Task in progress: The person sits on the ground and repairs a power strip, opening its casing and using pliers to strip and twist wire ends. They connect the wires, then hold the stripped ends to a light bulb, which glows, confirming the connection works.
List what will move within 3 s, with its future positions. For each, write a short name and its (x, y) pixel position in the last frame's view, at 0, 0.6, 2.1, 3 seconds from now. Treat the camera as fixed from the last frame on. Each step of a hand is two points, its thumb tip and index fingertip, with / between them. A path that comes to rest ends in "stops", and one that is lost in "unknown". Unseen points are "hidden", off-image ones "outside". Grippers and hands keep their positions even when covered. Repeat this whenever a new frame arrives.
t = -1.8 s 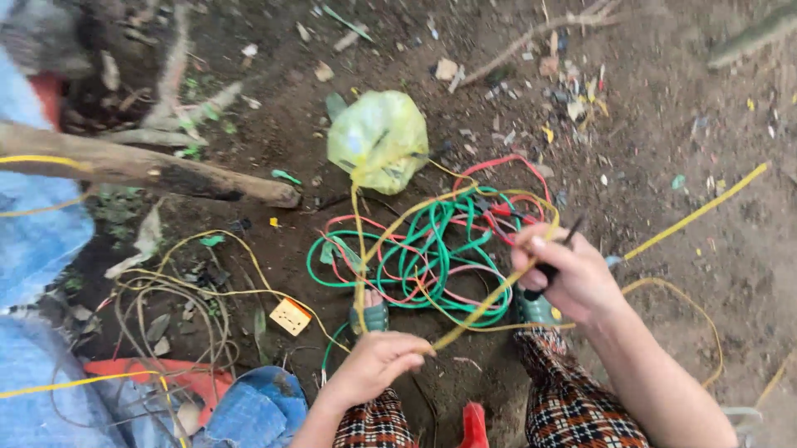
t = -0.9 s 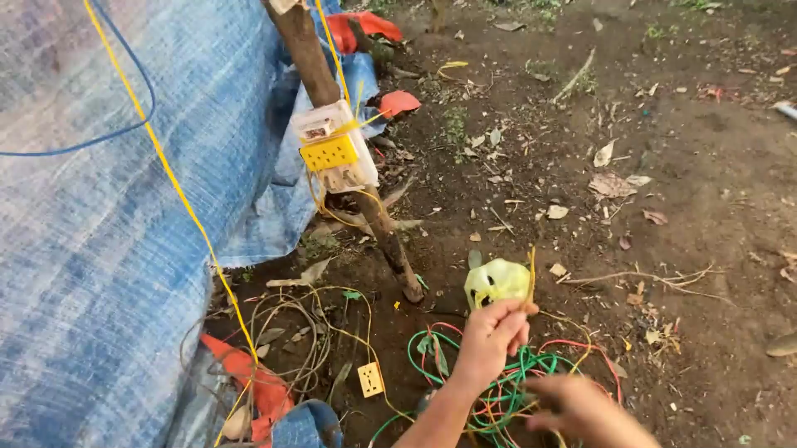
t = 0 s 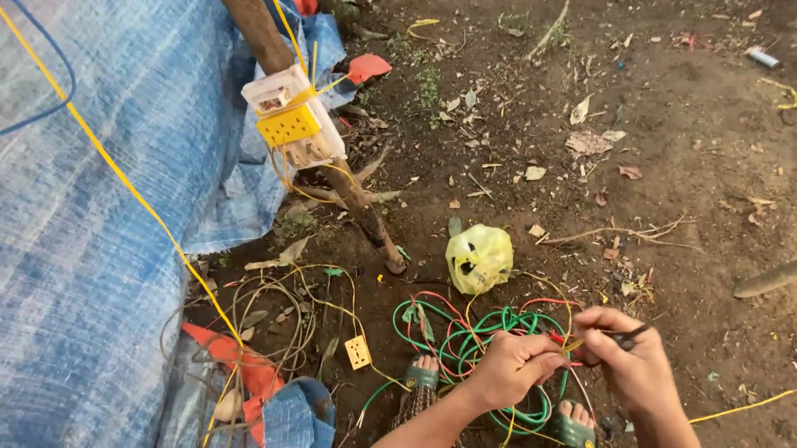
yellow electrical wire: (569, 347) (566, 342) (516, 313) (475, 295)
black screwdriver: (623, 339) (615, 347) (565, 317) (556, 373)
left hand: (562, 357)/(564, 364) (567, 348)/(568, 352) (513, 317)/(515, 327) (468, 302)/(474, 297)
right hand: (581, 338)/(574, 326) (575, 341)/(578, 341) (529, 322)/(522, 309) (546, 384)/(547, 375)

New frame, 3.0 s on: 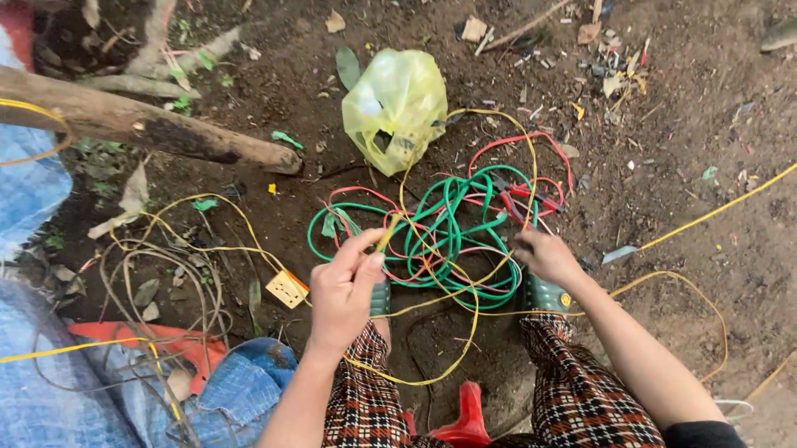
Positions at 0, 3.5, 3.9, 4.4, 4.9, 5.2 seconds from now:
yellow electrical wire: (386, 236) (229, 278) (281, 290) (330, 290) (367, 285) (366, 279)
black screwdriver: (523, 244) (539, 250) stops
red-handled pliers: (514, 198) outside (717, 399) (635, 390) (682, 331) (531, 164)
black tape roll: hidden (655, 402) (655, 402) (622, 391) (662, 339) (516, 189)
left hand: (377, 255)/(386, 238) (237, 285)/(250, 293) (292, 296)/(290, 284) (336, 291)/(333, 279) (362, 291)/(371, 282) (366, 286)/(370, 277)
right hand: (513, 255)/(513, 240) outside (685, 395)/(681, 408) (609, 393)/(625, 399) (652, 340)/(672, 337) (524, 186)/(532, 167)

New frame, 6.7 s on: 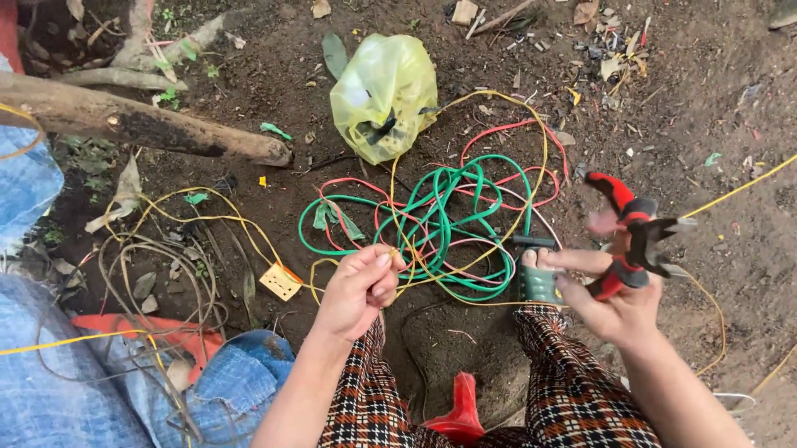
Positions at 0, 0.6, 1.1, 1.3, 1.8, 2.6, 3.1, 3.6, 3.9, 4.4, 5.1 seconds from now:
yellow electrical wire: (395, 254) (416, 275) (409, 257) (409, 259) (409, 272) (405, 286) (401, 267) (404, 273) (395, 260) (366, 233) (409, 260)
red-handled pliers: (640, 234) (649, 209) (468, 257) (454, 266) (442, 273) (447, 287) (474, 285) (454, 272) (441, 256) (584, 215) (460, 263)
left hand: (388, 258)/(400, 267) (414, 276)/(422, 290) (400, 263)/(411, 255) (401, 264)/(412, 262) (407, 274)/(415, 278) (418, 287)/(415, 304) (424, 290)/(421, 244) (439, 272)/(437, 272) (423, 255)/(423, 259) (366, 240)/(374, 225) (402, 266)/(415, 260)
right hand: (563, 274)/(556, 259) (622, 326)/(615, 269) (492, 308)/(467, 284) (486, 307)/(447, 278) (478, 305)/(433, 274) (469, 301)/(450, 293) (492, 322)/(487, 326) (472, 290)/(484, 269) (458, 278)/(466, 264) (513, 287)/(523, 281) (496, 295)/(453, 264)

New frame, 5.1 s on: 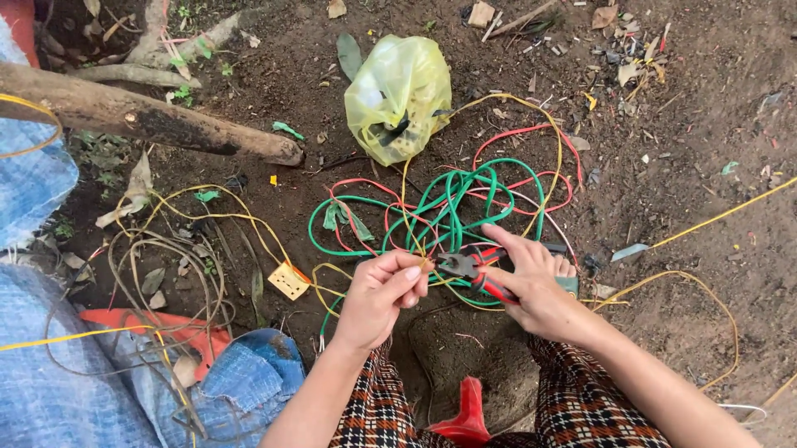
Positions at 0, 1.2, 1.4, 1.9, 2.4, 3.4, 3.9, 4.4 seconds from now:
yellow electrical wire: (423, 264) (424, 278) (423, 279) (429, 274) (430, 277) (420, 255) (431, 274) (433, 278)
red-handled pliers: (473, 268) (459, 288) (458, 289) (465, 284) (463, 287) (538, 215) (484, 277) (480, 282)
left hand: (417, 269)/(430, 264) (431, 279)/(431, 301) (432, 280)/(433, 302) (432, 279)/(433, 299) (431, 281)/(435, 298) (416, 262)/(425, 255) (423, 275)/(435, 277) (427, 278)/(439, 282)
right hand: (509, 300)/(466, 268) (486, 303)/(468, 299) (487, 301)/(472, 299) (490, 295)/(478, 293) (478, 310)/(465, 292) (553, 249)/(540, 229) (521, 304)/(497, 283) (519, 305)/(496, 288)

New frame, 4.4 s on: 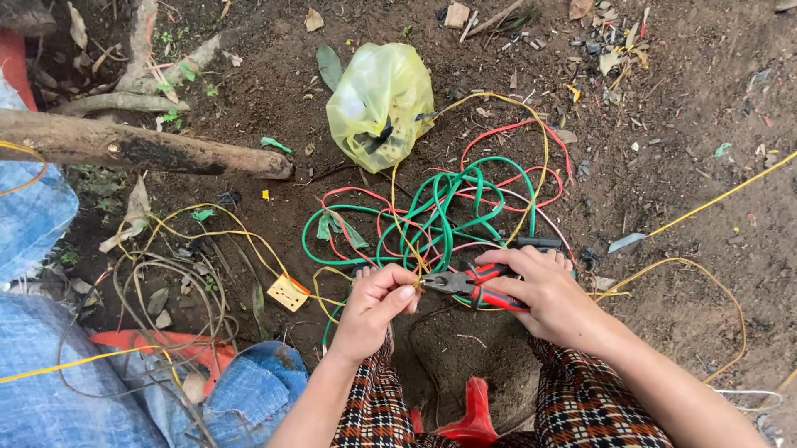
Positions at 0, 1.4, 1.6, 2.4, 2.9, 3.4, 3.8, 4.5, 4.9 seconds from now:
yellow electrical wire: (417, 284) (406, 255) (409, 254) (409, 286) (413, 277) (395, 273) (405, 262) (418, 281) (424, 293)
red-handled pliers: (468, 284) (450, 261) (454, 265) (465, 285) (468, 280) (470, 289) (483, 264) (471, 284) (470, 295)
left hand: (410, 284)/(424, 287) (401, 245)/(409, 261) (405, 252)/(410, 251) (413, 270)/(409, 307) (415, 263)/(418, 292) (384, 257)/(388, 268) (397, 246)/(421, 268) (426, 290)/(431, 303) (429, 304)/(432, 320)
right hand: (508, 305)/(484, 289) (500, 274)/(481, 266) (504, 272)/(486, 269) (513, 287)/(497, 284) (520, 279)/(502, 281) (502, 292)/(501, 288) (516, 298)/(504, 276) (507, 315)/(481, 288) (503, 319)/(478, 301)

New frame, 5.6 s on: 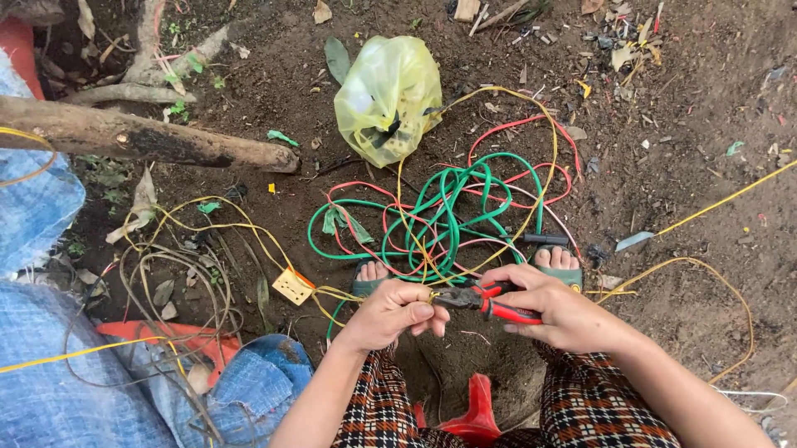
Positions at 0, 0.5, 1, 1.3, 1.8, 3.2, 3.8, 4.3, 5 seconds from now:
yellow electrical wire: (432, 296) (429, 276) (429, 298) (427, 292) (418, 283) (409, 297) (435, 290) (425, 271) (413, 272)
red-handled pliers: (479, 300) (479, 290) (482, 306) (481, 306) (476, 296) (464, 325) (501, 303) (472, 309) (467, 305)
left hand: (436, 309)/(446, 321) (430, 283)/(433, 300) (428, 305)/(438, 290) (434, 298)/(434, 283) (435, 290)/(415, 270) (411, 319)/(413, 311) (402, 298)/(439, 316) (421, 292)/(436, 316) (399, 293)/(409, 323)
right hand: (503, 328)/(479, 314) (503, 316)/(489, 306) (503, 330)/(493, 330) (497, 337)/(482, 336) (490, 331)/(471, 322) (491, 378)/(463, 360) (517, 337)/(490, 330) (490, 363)/(463, 342) (498, 381)/(460, 344)

